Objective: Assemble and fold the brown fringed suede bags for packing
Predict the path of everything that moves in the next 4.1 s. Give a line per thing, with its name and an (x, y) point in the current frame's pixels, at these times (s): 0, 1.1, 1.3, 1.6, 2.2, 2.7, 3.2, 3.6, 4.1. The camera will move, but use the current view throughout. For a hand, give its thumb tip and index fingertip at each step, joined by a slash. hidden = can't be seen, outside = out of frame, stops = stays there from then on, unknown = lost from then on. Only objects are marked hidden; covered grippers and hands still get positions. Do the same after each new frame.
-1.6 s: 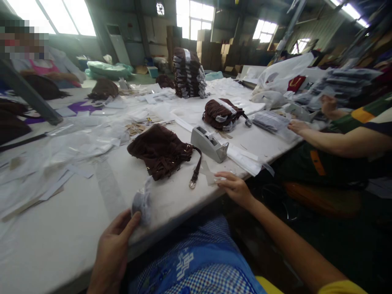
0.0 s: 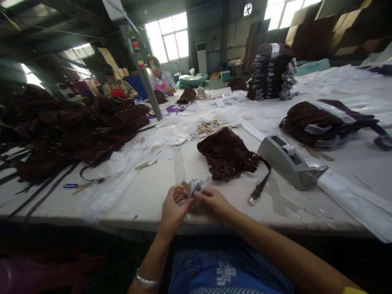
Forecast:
small white paper strip: (189, 196) (196, 201) stops
left hand: (194, 198)/(186, 189) (196, 202)/(191, 194) (196, 203)/(191, 194) (198, 203)/(192, 195) (198, 205)/(194, 198) (196, 205)/(195, 198) (194, 202)/(194, 197) (191, 204)/(190, 198) (194, 202)/(193, 199)
right hand: (196, 193)/(194, 197) (197, 201)/(196, 199) (199, 201)/(199, 204) (199, 200)/(198, 200) (198, 202)/(196, 202) (198, 203)/(202, 206) (198, 202)/(198, 203) stops

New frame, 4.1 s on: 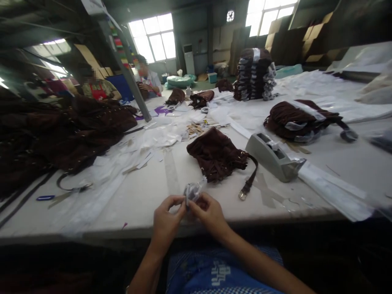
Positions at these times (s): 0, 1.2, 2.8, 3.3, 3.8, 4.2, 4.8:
plastic-wrapped coiled strap: (192, 193) (194, 190) hidden hidden hidden (200, 187) (198, 188)
small white paper strip: (188, 200) (190, 196) hidden hidden hidden (197, 196) (193, 197)
piece of clear tape: hidden hidden hidden (304, 152) (306, 177) (221, 201) (194, 197)
left hand: (187, 202)/(186, 199) (186, 210)/(190, 194) unknown
right hand: (190, 202)/(192, 203) (195, 195)/(193, 204) (292, 151)/(290, 158) (309, 149)/(306, 153) (306, 169)/(304, 173) (225, 198)/(224, 202) (195, 198)/(201, 205)

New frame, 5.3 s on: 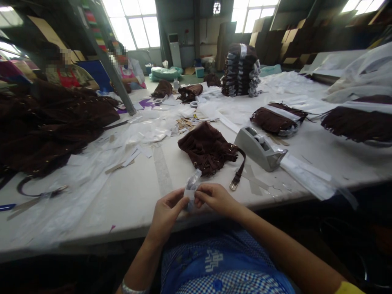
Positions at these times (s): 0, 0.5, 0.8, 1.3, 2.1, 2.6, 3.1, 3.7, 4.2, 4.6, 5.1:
plastic-wrapped coiled strap: (192, 189) (190, 189) (186, 191) (156, 152) (157, 141) stops
brown fringed suede bag with buckle strap: (207, 148) (207, 148) (207, 148) (205, 144) (197, 142) (195, 142) (190, 144) (193, 143) (192, 142) (197, 143) (199, 143)
small clear plastic sleeve: hidden hidden hidden hidden hidden hidden hidden (76, 185) (117, 205) (153, 196) (153, 187)
left hand: (189, 197)/(188, 189) (189, 199)/(188, 190) (189, 197)/(187, 188) (157, 156)/(158, 151) (179, 194)/(180, 193) (163, 197)/(166, 193) (159, 199)/(166, 199) (77, 183)/(70, 183) (134, 197)/(130, 196) (162, 189)/(159, 186) (158, 185)/(153, 185)
right hand: (194, 193)/(195, 201) (194, 195)/(188, 197) (196, 200)/(188, 200) (248, 175)/(236, 171) (191, 193)/(186, 188) (169, 200)/(165, 198) (164, 199)/(164, 203) (166, 199)/(163, 201) (165, 191)/(162, 196) (168, 191)/(163, 194) (170, 182)/(166, 185)

